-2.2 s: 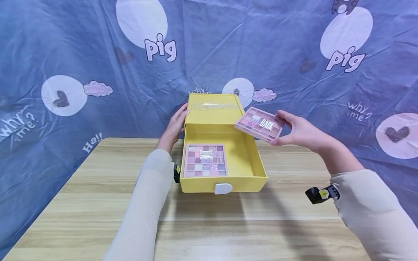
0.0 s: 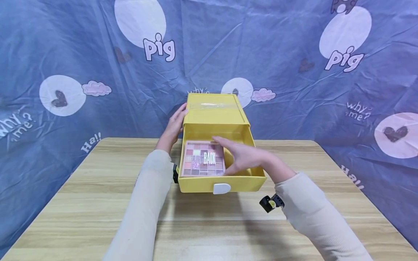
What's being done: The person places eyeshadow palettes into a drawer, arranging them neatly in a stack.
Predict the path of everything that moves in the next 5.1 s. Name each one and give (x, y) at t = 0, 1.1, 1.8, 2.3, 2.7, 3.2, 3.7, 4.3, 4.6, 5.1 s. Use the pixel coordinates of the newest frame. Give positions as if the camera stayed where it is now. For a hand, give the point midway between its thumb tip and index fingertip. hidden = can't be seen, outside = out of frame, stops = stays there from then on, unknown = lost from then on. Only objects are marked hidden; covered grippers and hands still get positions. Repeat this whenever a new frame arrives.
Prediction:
pink eyeshadow palette with BACK lettering: (204, 159) (204, 159) (204, 159) (204, 159) (203, 153) (204, 144) (204, 137) (203, 129) (204, 126) hidden
yellow plastic drawer with white handle: (221, 164) (221, 164) (221, 164) (221, 163) (222, 158) (221, 150) (220, 144) (218, 139) (218, 136) (217, 133)
right hand: (221, 157) (242, 178) (215, 206) (217, 197) (221, 190) (216, 174) (218, 166) (214, 151) (214, 145) (213, 139)

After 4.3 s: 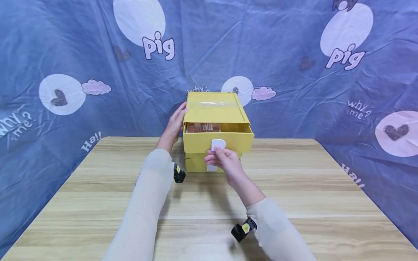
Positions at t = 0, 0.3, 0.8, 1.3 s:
right hand: (214, 150) (214, 144) (213, 138) (213, 138)

